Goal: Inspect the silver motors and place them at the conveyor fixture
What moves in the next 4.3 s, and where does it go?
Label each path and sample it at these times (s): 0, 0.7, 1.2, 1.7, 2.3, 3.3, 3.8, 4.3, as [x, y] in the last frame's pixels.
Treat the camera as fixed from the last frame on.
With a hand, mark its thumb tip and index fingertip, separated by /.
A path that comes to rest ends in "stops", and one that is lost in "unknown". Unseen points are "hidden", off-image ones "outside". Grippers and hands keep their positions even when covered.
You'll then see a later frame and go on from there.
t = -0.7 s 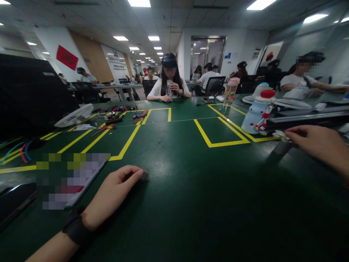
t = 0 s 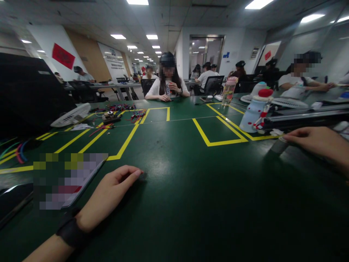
silver cylindrical motor: [279, 146] [278, 146] [278, 136] [185, 176] [186, 176] [281, 141] [278, 144] [278, 144]
small metal gear: hidden hidden hidden hidden [186, 172] [182, 184] hidden hidden
left hand: [142, 172]/[144, 175] [142, 173]/[144, 176] [143, 173]/[145, 176] [178, 168]/[183, 168] [177, 162]/[178, 165] [138, 167]/[139, 169] [140, 170]/[141, 173] [139, 173]/[140, 174]
right hand: [284, 137]/[288, 139] [281, 143]/[288, 138] [271, 142]/[279, 131] [188, 186]/[182, 169] [187, 188]/[185, 164] [268, 141]/[287, 125] [193, 168]/[192, 168] [279, 134]/[284, 135]

